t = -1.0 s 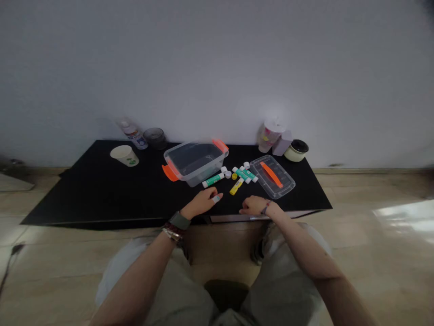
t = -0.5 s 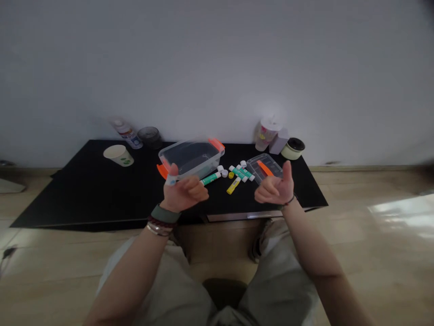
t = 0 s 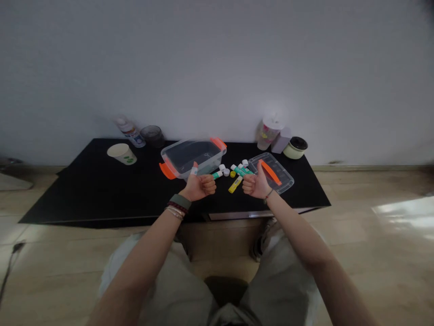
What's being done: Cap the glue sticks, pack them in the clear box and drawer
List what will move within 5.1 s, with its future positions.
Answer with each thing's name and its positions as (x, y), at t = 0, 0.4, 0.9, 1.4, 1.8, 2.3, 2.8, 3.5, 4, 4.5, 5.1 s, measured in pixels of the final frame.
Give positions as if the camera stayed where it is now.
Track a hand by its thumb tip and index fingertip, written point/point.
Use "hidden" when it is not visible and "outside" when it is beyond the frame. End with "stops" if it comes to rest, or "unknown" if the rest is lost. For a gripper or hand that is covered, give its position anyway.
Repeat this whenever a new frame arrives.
yellow glue stick: (235, 184) (235, 184) (235, 184) (235, 184) (235, 184) (220, 192) (214, 190) (219, 188) (216, 195) (220, 196) (221, 194)
yellow cap: (233, 174) (233, 174) (233, 174) (233, 174) (233, 174) (233, 174) (233, 174) (230, 181) (229, 187) stops
left hand: (195, 162)/(199, 181) (195, 162)/(199, 181) (193, 161)/(198, 180) (210, 164)/(209, 183) (225, 186)/(222, 201) (223, 183)/(224, 190) (220, 180)/(220, 186) (225, 187)/(224, 188) (222, 191)/(224, 202) (228, 191)/(230, 199) (229, 190)/(226, 198)
right hand: (256, 162)/(253, 180) (254, 163)/(252, 183) (252, 164)/(251, 183) (240, 170)/(243, 184) (228, 190)/(228, 187) (218, 209)/(214, 201) (235, 176)/(233, 167) (228, 186)/(226, 181) (226, 190)/(226, 188) (226, 182)/(232, 192) (226, 178)/(225, 189)

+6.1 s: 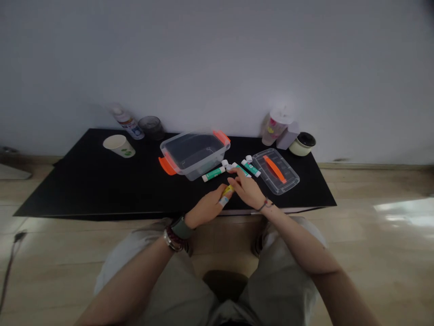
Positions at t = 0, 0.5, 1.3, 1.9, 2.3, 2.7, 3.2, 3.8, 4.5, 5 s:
yellow glue stick: (227, 193) (189, 149) (189, 165) (189, 173) stops
yellow cap: (231, 187) (192, 141) hidden hidden (182, 165) stops
green glue stick: (214, 174) (214, 174) (214, 174) (214, 174) (214, 174) (214, 174) (224, 174) (209, 185) (218, 188) (227, 197)
white cap: (229, 168) (229, 168) (229, 168) (229, 168) (229, 168) (229, 168) (229, 168) (229, 168) (236, 180) (239, 185)
left hand: (232, 194)/(229, 196) (193, 148)/(189, 148) unknown
right hand: (231, 179)/(228, 174) (231, 176)/(230, 174) (230, 181)/(230, 175) (230, 183)/(231, 177) (237, 176)/(240, 176) (243, 173)/(246, 174) (244, 173)/(246, 174) (230, 173)/(231, 163) (233, 185)/(231, 178) (236, 189)/(234, 179)

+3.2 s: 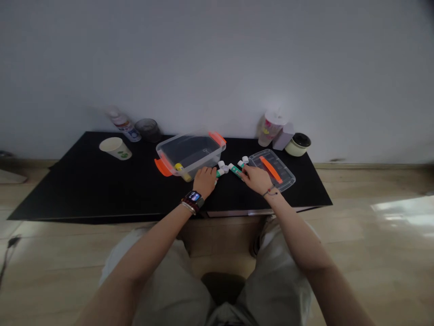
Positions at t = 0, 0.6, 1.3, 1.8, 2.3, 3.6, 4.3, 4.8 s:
green glue stick: (218, 174) (197, 183) (207, 186) (214, 194) (213, 194) (225, 197) (223, 198) (224, 193)
white cap: (226, 168) (226, 168) (231, 180) (234, 185) hidden hidden hidden hidden
left hand: (216, 178)/(217, 170) (221, 179)/(219, 179) (225, 186)/(222, 188) (223, 189)/(225, 199) (230, 191)/(225, 200) (233, 190)/(231, 200) (232, 190)/(231, 203) (233, 196)/(229, 197)
right hand: (240, 174)/(242, 175) (227, 174)/(227, 164) (229, 185)/(227, 179) (231, 189)/(230, 179) (227, 181)/(230, 187) (230, 178)/(234, 187) (229, 180)/(232, 188) (229, 179)/(231, 187)

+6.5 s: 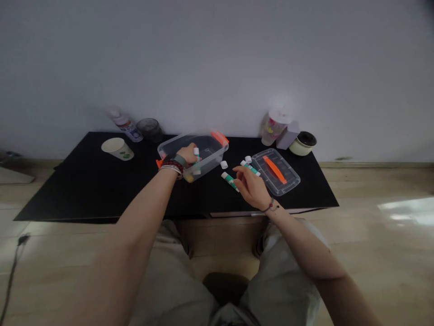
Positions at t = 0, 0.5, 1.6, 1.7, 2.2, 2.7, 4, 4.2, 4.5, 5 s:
green glue stick: (197, 159) (194, 173) (188, 169) stops
green glue stick: (231, 181) (231, 181) (230, 180) (231, 180) (220, 187) (216, 186) (218, 186) (217, 190) (220, 196) (225, 193)
white cap: (196, 151) hidden (184, 160) stops
white cap: (224, 165) (224, 165) (224, 165) (224, 165) (224, 165) (224, 165) (225, 170) (225, 176) (230, 182) hidden
left hand: (200, 161)/(196, 151) (198, 166)/(193, 164) (226, 193)/(227, 197) (223, 191)/(223, 194) (225, 180)/(222, 185) (224, 180)/(220, 184) (226, 180)/(223, 185) (224, 180)/(224, 187) (227, 185)/(230, 194) (235, 195)/(229, 201)
right hand: (235, 180)/(232, 171) (232, 182)/(231, 176) (232, 188)/(236, 182) (232, 187)/(238, 183) (224, 188)/(226, 192) (228, 175)/(222, 166) (226, 170)/(227, 166) (225, 176)/(223, 172) (229, 178)/(232, 177) (229, 180)/(231, 187)

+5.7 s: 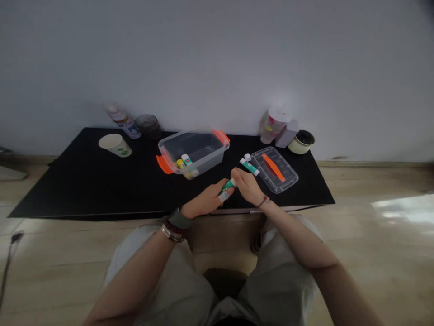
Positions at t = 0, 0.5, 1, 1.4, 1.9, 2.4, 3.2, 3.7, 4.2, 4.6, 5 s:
green glue stick: (227, 187) (227, 188) (226, 190) (224, 203) (223, 200) (225, 188) (198, 151) (200, 165) stops
white cap: hidden hidden hidden hidden (239, 182) (236, 180) (197, 139) (195, 144) (194, 150) (193, 154) (193, 154)
left hand: (235, 191)/(231, 194) (234, 191)/(229, 191) (234, 193)/(229, 193) (235, 192)/(238, 200) (234, 188)/(236, 198) (234, 190)/(232, 193) (204, 148)/(198, 135) (205, 162)/(192, 158) (212, 150)/(211, 141) (228, 193)/(229, 190) (226, 189)/(226, 188)
right hand: (231, 172)/(234, 184) (230, 171)/(235, 182) (232, 176)/(234, 185) (229, 181)/(235, 190) (227, 180)/(231, 187) (227, 178)/(229, 183) (239, 172)/(238, 169) (234, 176)/(234, 170) (249, 162)/(252, 162) (253, 169)/(255, 166) (250, 173)/(254, 170)

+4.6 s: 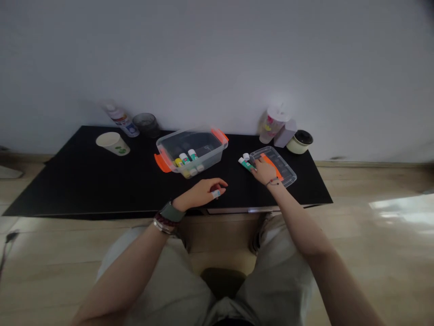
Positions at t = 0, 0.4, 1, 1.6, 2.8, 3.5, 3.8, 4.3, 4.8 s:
green glue stick: (247, 165) (247, 166) (227, 173) (215, 176) (210, 185) (217, 186) (215, 184) (223, 183) (224, 185)
white cap: (246, 157) (246, 157) (246, 157) (246, 157) (229, 171) (233, 180) (233, 180) hidden hidden
left hand: (226, 192)/(227, 189) (225, 189)/(225, 187) (229, 173)/(228, 177) (226, 176)/(222, 177) (223, 177)/(227, 186) (233, 190)/(231, 189) (234, 188)/(230, 193) (235, 187)/(230, 188) (233, 189)/(228, 189)
right hand: (251, 168)/(253, 165) (249, 173)/(252, 170) (225, 186)/(227, 185) (241, 164)/(240, 152) (227, 173)/(229, 171) (232, 173)/(237, 181) stops

